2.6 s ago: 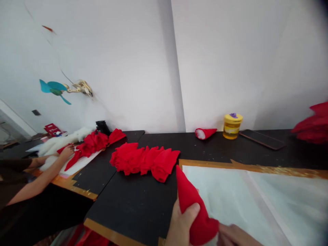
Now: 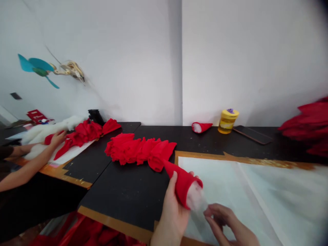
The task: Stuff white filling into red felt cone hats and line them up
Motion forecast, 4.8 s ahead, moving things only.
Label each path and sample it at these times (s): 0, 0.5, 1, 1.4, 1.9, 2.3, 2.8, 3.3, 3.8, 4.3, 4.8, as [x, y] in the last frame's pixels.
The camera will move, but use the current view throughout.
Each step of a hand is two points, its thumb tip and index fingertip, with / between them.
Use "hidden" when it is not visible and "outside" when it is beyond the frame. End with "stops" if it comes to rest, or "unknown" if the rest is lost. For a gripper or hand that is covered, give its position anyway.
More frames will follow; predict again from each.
red felt cone hat: [184, 186] [189, 187] [185, 177] [187, 173] [210, 192] [209, 188] [201, 195] [193, 197] [188, 187] [196, 198] [201, 205]
left hand: [177, 172]/[189, 172] [181, 177]/[190, 176] [182, 169]/[191, 172] [197, 181]/[190, 173] [194, 207]/[200, 193] [216, 199]/[203, 171] [193, 202]/[195, 177] [198, 192]/[190, 177] [193, 182]/[187, 172] [184, 183]/[192, 180] [196, 190]/[206, 193]

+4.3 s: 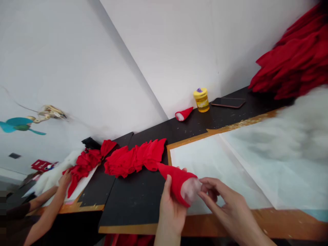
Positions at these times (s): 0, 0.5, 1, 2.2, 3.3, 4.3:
red felt cone hat: [180, 184] [185, 188] [195, 186] [196, 185] [196, 180] [195, 181]
left hand: [170, 174]/[178, 169] [180, 176]/[189, 176] [186, 176]/[189, 172] [193, 184]/[195, 181] [198, 188]/[189, 177] [190, 188]/[186, 180]
right hand: [200, 190]/[199, 184] [198, 187]/[192, 189] [208, 184]/[199, 180] [203, 181]/[196, 179] [210, 189]/[204, 182] [209, 184]/[204, 173]

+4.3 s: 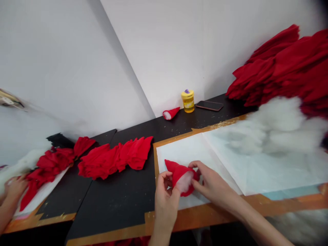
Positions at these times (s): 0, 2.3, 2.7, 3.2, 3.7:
red felt cone hat: [181, 177] [172, 188] [175, 190] [171, 185] [169, 182]
left hand: [177, 184]/[173, 176] [155, 173]/[165, 169] [160, 175]/[169, 170] [170, 181]/[165, 170] [176, 181]/[168, 170]

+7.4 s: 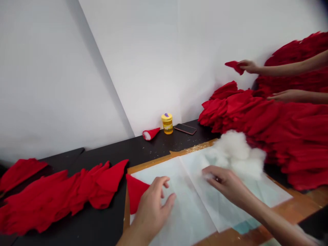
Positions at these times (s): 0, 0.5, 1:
small tuft of white filling: [207, 176] [186, 190] [153, 192]
left hand: [172, 196]/[170, 183] [183, 186]/[181, 184] [159, 187]/[156, 185]
right hand: [205, 176]/[203, 179] [196, 195]/[186, 186] [202, 193]/[192, 174]

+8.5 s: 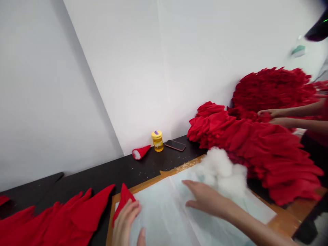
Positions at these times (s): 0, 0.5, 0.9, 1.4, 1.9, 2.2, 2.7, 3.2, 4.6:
red felt cone hat: [120, 228] [126, 208] stops
large pile of white filling: [223, 172] [216, 177] [215, 172] [217, 186] [218, 180] stops
handful of white filling: hidden hidden [216, 151] [236, 131] [178, 204] [186, 204] [180, 199] [179, 217] [178, 216]
right hand: [192, 203]/[183, 180] [224, 161]/[214, 152] [220, 150]/[212, 144] [234, 130]/[227, 119] [183, 180]/[178, 167] [199, 189]/[188, 177] [211, 191]/[201, 183] [184, 210]/[175, 207] [190, 210]/[186, 211]

